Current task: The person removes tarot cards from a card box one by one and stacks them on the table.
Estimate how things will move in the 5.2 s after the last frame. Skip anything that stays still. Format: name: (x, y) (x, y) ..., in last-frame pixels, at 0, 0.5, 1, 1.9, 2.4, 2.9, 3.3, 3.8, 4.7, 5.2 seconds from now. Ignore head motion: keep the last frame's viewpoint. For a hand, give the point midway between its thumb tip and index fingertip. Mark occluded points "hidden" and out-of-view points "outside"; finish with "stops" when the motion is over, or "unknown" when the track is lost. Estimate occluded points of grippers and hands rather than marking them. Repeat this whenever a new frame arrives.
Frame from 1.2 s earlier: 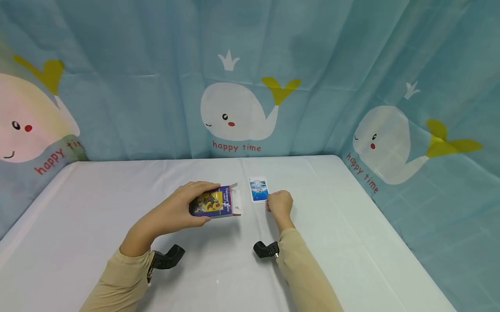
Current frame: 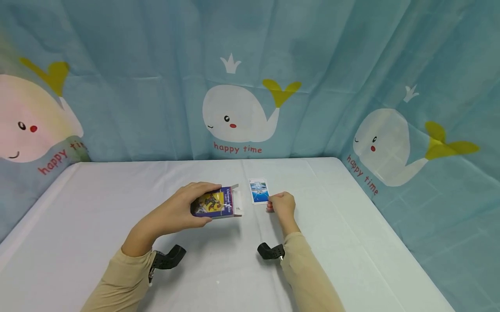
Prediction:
white tarot card with pale drawing: hidden hidden hidden hidden hidden hidden (240, 204) (242, 203) (249, 203) (252, 204)
right hand: (267, 200) (261, 194) (249, 190) (231, 193) (230, 195) (231, 196) (235, 196) (247, 194) (258, 194) (264, 196)

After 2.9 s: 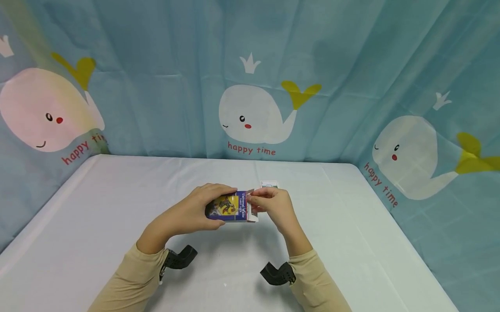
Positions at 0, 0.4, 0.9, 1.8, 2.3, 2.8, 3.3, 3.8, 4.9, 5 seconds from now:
white tarot card with pale drawing: hidden (252, 206) (254, 206) (262, 206) (265, 208) (265, 210) (264, 205) (277, 180) (272, 191) (272, 191)
right hand: (243, 198) (248, 198) (259, 197) (270, 198) (277, 200) (280, 207) (282, 209) (286, 194) (276, 202) (276, 202)

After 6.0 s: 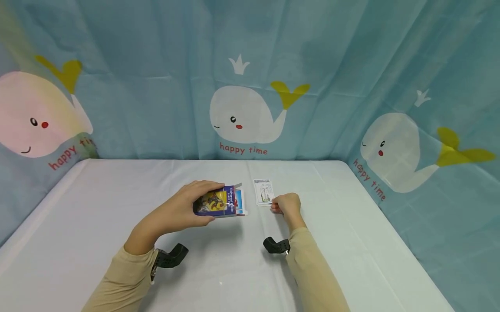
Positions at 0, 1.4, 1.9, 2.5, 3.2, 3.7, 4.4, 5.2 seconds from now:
purple tarot card box: (216, 201) (217, 203) (218, 203) (222, 205) (224, 208) (226, 210) (227, 211) (224, 208)
sky-blue tarot card with yellow and red figure: (239, 201) (240, 203) (240, 203) (244, 206) (248, 208) (250, 210) (252, 212) (259, 211)
left hand: (214, 203) (214, 204) (215, 205) (219, 207) (222, 209) (224, 211) (225, 213) (222, 210)
right hand: (270, 202) (268, 202) (271, 200) (259, 192) (249, 199) (245, 203) (249, 204) (268, 203)

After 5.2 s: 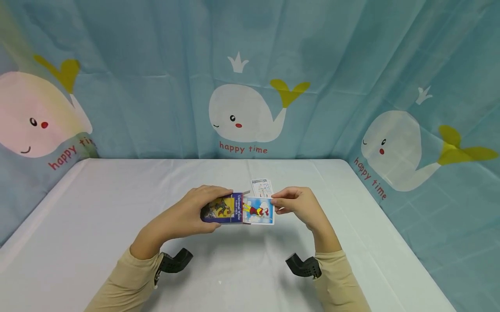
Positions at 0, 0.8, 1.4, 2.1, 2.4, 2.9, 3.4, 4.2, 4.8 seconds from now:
sky-blue tarot card with yellow and red figure: (258, 211) (258, 216) (269, 189) (264, 188) (264, 192) stops
left hand: (221, 210) (214, 205) stops
right hand: (267, 202) (274, 218) (276, 200) (271, 199) stops

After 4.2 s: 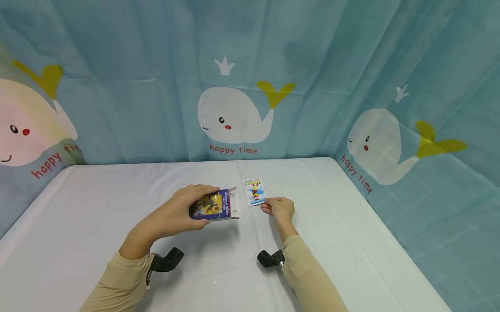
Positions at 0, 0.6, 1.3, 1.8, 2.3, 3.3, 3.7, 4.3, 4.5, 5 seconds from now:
tarot card with red, white and blue picture: hidden hidden hidden hidden hidden hidden (236, 205) (240, 205) (242, 203) (247, 204)
right hand: (261, 201) (262, 200) (249, 191) (232, 193) (227, 194) (225, 197) (231, 197) (244, 195) (247, 194) (256, 195)

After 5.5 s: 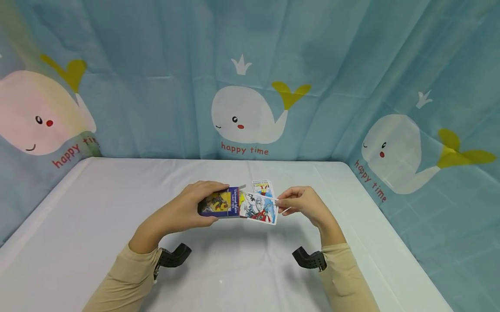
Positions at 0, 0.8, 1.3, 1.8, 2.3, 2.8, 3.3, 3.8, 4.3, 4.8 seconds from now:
tarot card with red, white and blue picture: (258, 208) (256, 214) (271, 187) (265, 187) (265, 191) stops
right hand: (272, 203) (271, 220) (280, 202) (272, 199) (271, 201) (270, 202) (270, 203) (271, 204) (271, 204) (267, 186)

